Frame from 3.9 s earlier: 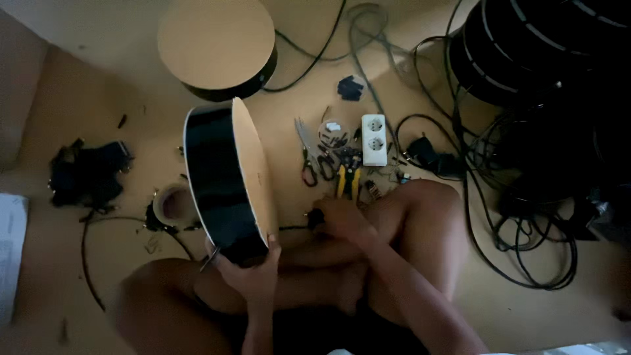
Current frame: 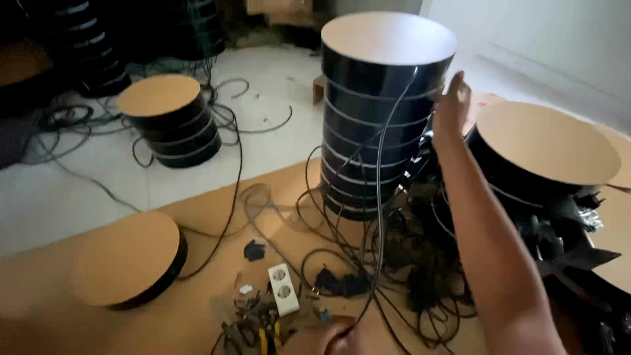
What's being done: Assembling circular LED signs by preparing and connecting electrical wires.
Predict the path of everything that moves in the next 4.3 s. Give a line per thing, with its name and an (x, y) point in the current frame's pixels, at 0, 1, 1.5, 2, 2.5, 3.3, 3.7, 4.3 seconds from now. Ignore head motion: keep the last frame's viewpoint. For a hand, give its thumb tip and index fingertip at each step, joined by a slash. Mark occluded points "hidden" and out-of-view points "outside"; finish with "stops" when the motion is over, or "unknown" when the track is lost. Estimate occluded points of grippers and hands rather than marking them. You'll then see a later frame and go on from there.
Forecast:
black sign cable: (233, 209) (233, 209) (233, 209) (233, 209) (233, 209) (233, 209) (233, 209) (227, 244)
black power adapter with cord: hidden outside outside (336, 344) (376, 326) hidden hidden hidden
left hand: (357, 344)/(360, 320) (315, 331)/(312, 286) outside outside outside outside outside outside
right hand: (463, 74)/(452, 79) (409, 242)/(406, 242) unknown

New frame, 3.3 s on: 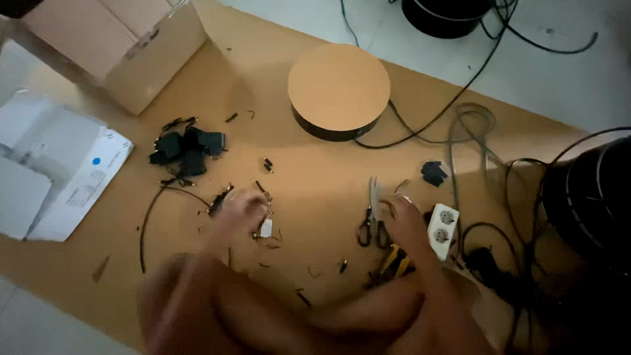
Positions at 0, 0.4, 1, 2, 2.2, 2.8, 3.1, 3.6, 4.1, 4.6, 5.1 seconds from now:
round LED sign with black rim: (339, 91) (339, 91) (339, 91) (319, 116) (323, 129) stops
black sign cable: (463, 91) (463, 91) (414, 148) (385, 180) (400, 183) (420, 199) (398, 198) (379, 229) (363, 253) (344, 265) (344, 249)
left hand: (263, 210)/(266, 204) (301, 235)/(301, 233) (303, 227)/(305, 221) (320, 191)/(322, 194) (324, 190)/(308, 190) (321, 190)/(306, 174) (342, 224)/(345, 220) (300, 255)/(302, 249) (338, 246)/(341, 236) (344, 265)/(342, 253) (328, 259)/(317, 257)
right hand: (384, 204)/(380, 198) (381, 166)/(381, 146) (368, 179)/(371, 176) (356, 211)/(352, 192) (383, 210)/(381, 197) (389, 223)/(397, 201) (377, 217)/(401, 200) (405, 206)/(401, 199) (376, 215)/(380, 206) (344, 230)/(347, 229) (364, 218)/(368, 221)

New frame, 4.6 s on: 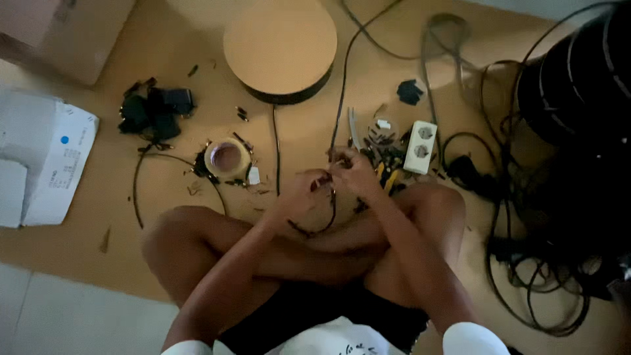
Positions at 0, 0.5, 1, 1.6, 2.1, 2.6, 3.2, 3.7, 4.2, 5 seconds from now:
black sign cable: (332, 187) (328, 172) (318, 153) (328, 176) (332, 143) (337, 132) (321, 187) (203, 194) (192, 134) (190, 135)
left hand: (335, 192)/(331, 182) (318, 189)/(306, 189) (281, 175)/(275, 180) (303, 132)/(293, 110) (303, 150)/(301, 148) (276, 124)/(269, 120) (303, 144)/(299, 126) (339, 185)/(336, 163) (288, 160)/(294, 151) (290, 171)/(286, 169)
right hand: (329, 159)/(331, 158) (345, 143)/(350, 145) (391, 124)/(403, 102) (328, 166)/(331, 164) (322, 163)/(321, 161) (465, 142)/(452, 140) (362, 156)/(364, 157) (346, 162)/(352, 165) (359, 164)/(352, 148) (325, 183)/(331, 182)

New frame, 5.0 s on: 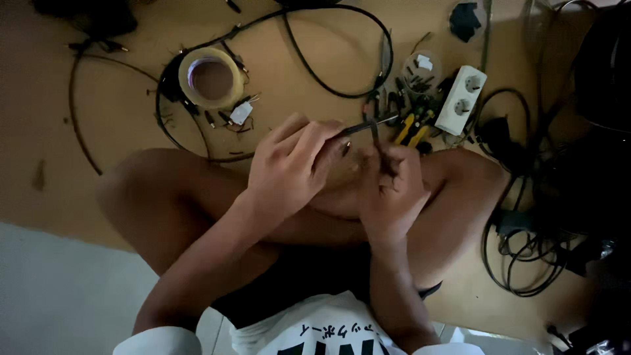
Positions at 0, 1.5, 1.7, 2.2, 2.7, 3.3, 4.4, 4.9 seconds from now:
black sign cable: (182, 52) (224, 37) (223, 36) (225, 34) (226, 34) (221, 33) (221, 33) (214, 36)
left hand: (342, 135)/(340, 135) (349, 140)/(347, 141) (346, 140)/(349, 139) (341, 141)/(348, 143) (341, 137)/(347, 144) (341, 134)/(337, 165) (361, 145)/(348, 176) (353, 139)/(344, 172)
right hand: (375, 151)/(383, 150) (373, 153)/(370, 164) (370, 152)/(370, 165) (379, 150)/(376, 160) (371, 152)/(372, 163) (359, 153)/(364, 160) (338, 136)/(343, 144) (337, 138)/(341, 152)

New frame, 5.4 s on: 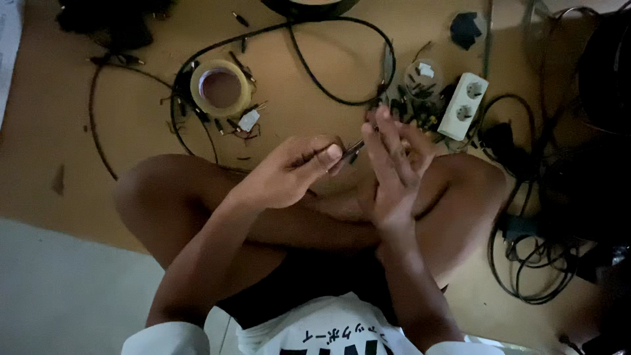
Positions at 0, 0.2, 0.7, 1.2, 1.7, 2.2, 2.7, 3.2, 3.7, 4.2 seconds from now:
left hand: (340, 144)/(330, 179) (343, 150)/(339, 182) (336, 156)/(354, 170) (338, 163)/(334, 166) (340, 168)/(314, 157) (341, 164)/(316, 154) (348, 147)/(352, 134) (338, 137)/(350, 138) (335, 137)/(344, 156) (338, 149)/(362, 146)
right hand: (380, 149)/(383, 119) (367, 153)/(365, 119) (344, 163)/(351, 132) (343, 163)/(355, 128) (355, 168)/(349, 142) (350, 167)/(341, 155) (364, 145)/(362, 134) (375, 135)/(368, 127) (360, 142)/(360, 108) (340, 146)/(358, 111)

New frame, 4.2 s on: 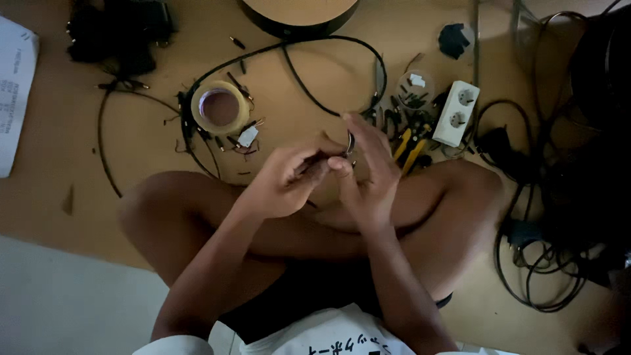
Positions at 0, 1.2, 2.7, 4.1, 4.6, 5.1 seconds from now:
black sign cable: (212, 70) (198, 75) (211, 69) (218, 75) (212, 77) (209, 77)
left hand: (329, 158)/(351, 154) (342, 178)/(349, 175) (361, 220)/(346, 229) (345, 236)/(318, 245) (344, 234)/(319, 244) (344, 226)/(313, 235)
right hand: (331, 155)/(346, 121) (353, 167)/(354, 157) (361, 218)/(374, 234) (343, 232)/(354, 252) (343, 230)/(346, 248) (343, 218)/(342, 240)

